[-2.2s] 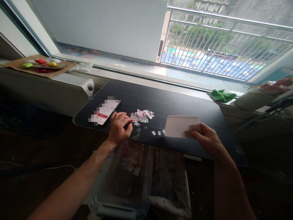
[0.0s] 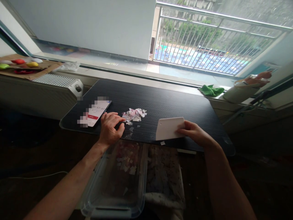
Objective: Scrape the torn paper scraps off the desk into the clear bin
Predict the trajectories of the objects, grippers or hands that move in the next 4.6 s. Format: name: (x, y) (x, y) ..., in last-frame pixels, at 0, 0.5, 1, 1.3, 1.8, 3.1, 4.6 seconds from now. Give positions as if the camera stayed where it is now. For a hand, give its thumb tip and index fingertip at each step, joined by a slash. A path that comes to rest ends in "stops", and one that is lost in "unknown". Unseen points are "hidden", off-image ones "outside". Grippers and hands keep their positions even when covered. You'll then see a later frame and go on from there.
white plastic scraper: (170, 128) (174, 131) (148, 123) (145, 120) (151, 125) (149, 121) (155, 120)
pile of torn paper scraps: (135, 115) (135, 115) (135, 115) (128, 116) (133, 115) stops
right hand: (176, 131)/(175, 126) (179, 133)/(178, 128) (153, 126)/(153, 122) (150, 125)/(150, 120) (156, 130)/(157, 125) (155, 125)/(157, 123) (161, 123)/(163, 123)

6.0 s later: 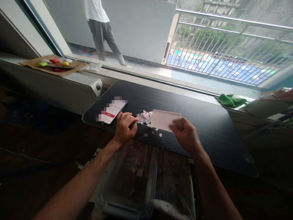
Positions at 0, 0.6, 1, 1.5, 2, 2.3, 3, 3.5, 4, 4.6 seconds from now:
white plastic scraper: (166, 120) (174, 125) (188, 123) (187, 125) (176, 127) (180, 134) (187, 136) (189, 141) (188, 141) (176, 134)
right hand: (172, 125)/(175, 126) (179, 130)/(183, 131) (192, 129)/(196, 130) (194, 130)/(195, 127) (183, 132)/(182, 127) (188, 138)/(187, 133) (194, 141)/(194, 139) (197, 145)/(194, 140) (196, 146)/(193, 141) (184, 139)/(184, 136)

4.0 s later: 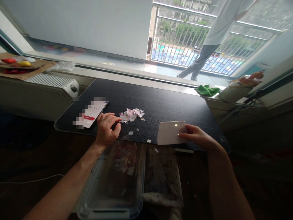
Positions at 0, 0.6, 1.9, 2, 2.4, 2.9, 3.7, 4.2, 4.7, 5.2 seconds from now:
white plastic scraper: (172, 133) (161, 128) (150, 126) (148, 128) (145, 127) (149, 131) (154, 120) (143, 119) (143, 119) (160, 122)
pile of torn paper scraps: (132, 115) (132, 115) (132, 115) (132, 115) (132, 115) (132, 115) (132, 115) (125, 116) (125, 116) (131, 115)
left hand: (119, 122)/(122, 122) (119, 123)/(122, 122) (119, 123)/(122, 122) (119, 123)/(122, 122) (119, 123)/(122, 122) (121, 126)/(125, 125) (118, 132)/(121, 132) (116, 124)/(120, 121) stops
right hand: (178, 136)/(177, 132) (168, 131)/(168, 128) (155, 129)/(156, 126) (154, 131)/(154, 127) (151, 130)/(151, 126) (155, 134)/(155, 131) (158, 126)/(161, 125) (148, 123)/(150, 122) (149, 123)/(151, 121) (164, 126)/(165, 123)

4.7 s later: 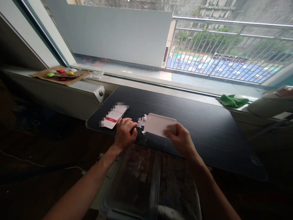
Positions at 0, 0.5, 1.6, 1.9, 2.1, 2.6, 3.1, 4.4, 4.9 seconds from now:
white plastic scraper: (160, 126) (177, 131) (171, 133) (184, 128) (177, 123) (173, 120) (180, 122) (179, 125) (175, 127)
pile of torn paper scraps: (142, 121) (149, 121) stops
right hand: (166, 131)/(168, 129) (182, 136)/(183, 133) (179, 139)/(180, 139) (187, 135)/(191, 135) (181, 130)/(186, 132) (180, 125)/(182, 127) (184, 127)/(187, 127) (184, 131)/(186, 128) (183, 131)/(183, 127)

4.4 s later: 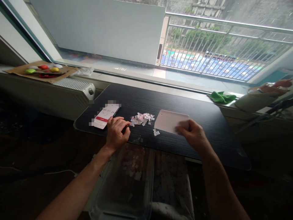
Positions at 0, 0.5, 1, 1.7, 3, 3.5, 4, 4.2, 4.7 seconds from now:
white plastic scraper: (171, 122) (168, 124) (172, 132) (180, 138) hidden hidden (163, 133) (161, 135) (161, 137)
right hand: (176, 128)/(178, 125) (175, 128)/(175, 124) (180, 133)/(177, 129) (187, 139)/(183, 135) unknown

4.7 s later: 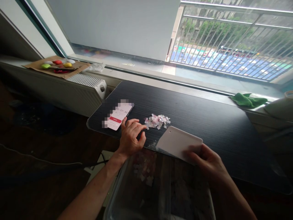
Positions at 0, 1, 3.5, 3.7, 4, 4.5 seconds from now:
smartphone with lit screen: (119, 116) (119, 116) (116, 125) stops
left hand: (143, 132)/(147, 129) (133, 130)/(135, 121) (119, 133)/(110, 126) stops

